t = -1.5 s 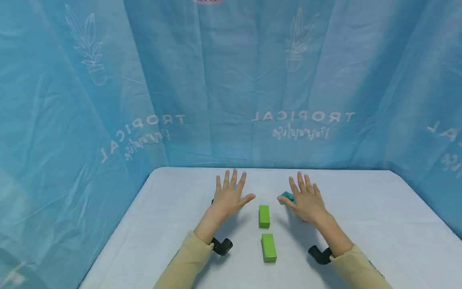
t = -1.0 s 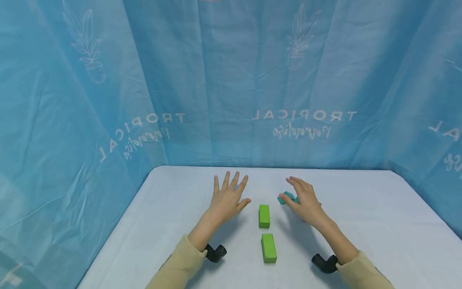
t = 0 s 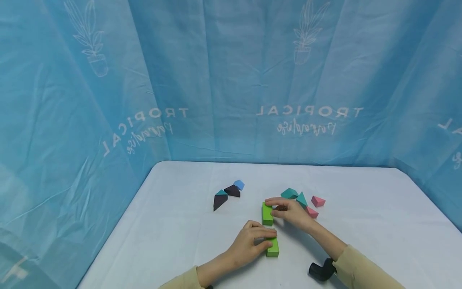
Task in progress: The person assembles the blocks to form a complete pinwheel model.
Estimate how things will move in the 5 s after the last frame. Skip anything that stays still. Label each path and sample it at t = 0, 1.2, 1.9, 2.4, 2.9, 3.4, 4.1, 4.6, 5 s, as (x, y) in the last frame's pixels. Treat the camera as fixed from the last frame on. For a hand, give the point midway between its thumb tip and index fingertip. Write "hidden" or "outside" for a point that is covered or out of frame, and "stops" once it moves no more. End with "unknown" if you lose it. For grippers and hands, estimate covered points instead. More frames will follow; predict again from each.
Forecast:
left hand: (270, 238) (267, 224) stops
right hand: (262, 207) (274, 191) (314, 183) (314, 191) (311, 196) (313, 194) (311, 183) (302, 184) (311, 197)

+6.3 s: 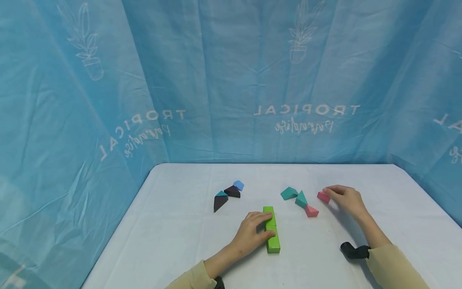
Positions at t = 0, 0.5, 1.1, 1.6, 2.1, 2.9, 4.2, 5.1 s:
pink triangular block: (323, 197) (325, 196) (323, 196) (321, 197) (321, 196) (281, 186) (266, 203) (267, 204)
right hand: (318, 189) (317, 189) (314, 191) (312, 192) (316, 191) (277, 186) (259, 201) (267, 191)

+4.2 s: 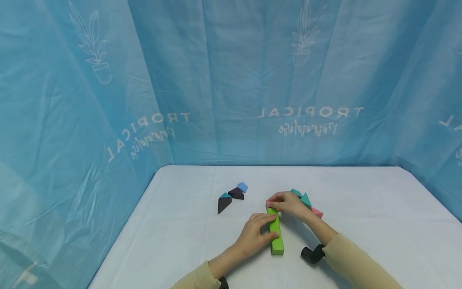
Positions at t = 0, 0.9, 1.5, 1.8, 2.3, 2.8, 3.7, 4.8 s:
teal triangular block: (305, 200) (305, 200) (305, 200) (306, 199) (304, 191) (279, 202) stops
right hand: (263, 203) (271, 192) (299, 195) (299, 196) (295, 191) (273, 200) (270, 200) (308, 200)

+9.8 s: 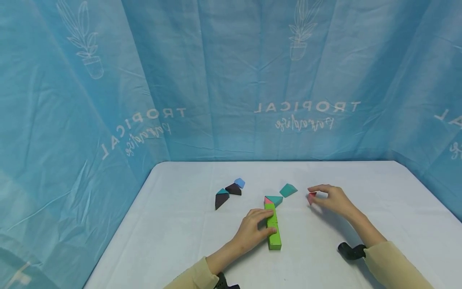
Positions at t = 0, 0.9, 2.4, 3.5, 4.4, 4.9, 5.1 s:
pink triangular block: (312, 197) (311, 197) (308, 197) (277, 183) (268, 189) stops
right hand: (304, 194) (308, 192) (305, 195) (273, 181) (263, 187) stops

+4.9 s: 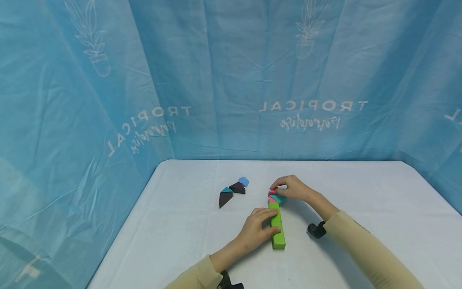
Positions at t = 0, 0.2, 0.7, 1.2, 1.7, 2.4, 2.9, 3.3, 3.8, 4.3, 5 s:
teal triangular block: (290, 193) (290, 193) (290, 193) (290, 193) (290, 193) (291, 192) (298, 196) (301, 195) (301, 195) (303, 180) (284, 175)
right hand: (267, 189) (268, 187) (269, 186) (269, 190) (269, 188) (287, 187) (293, 193) (298, 187) (298, 190) (301, 175) (281, 170)

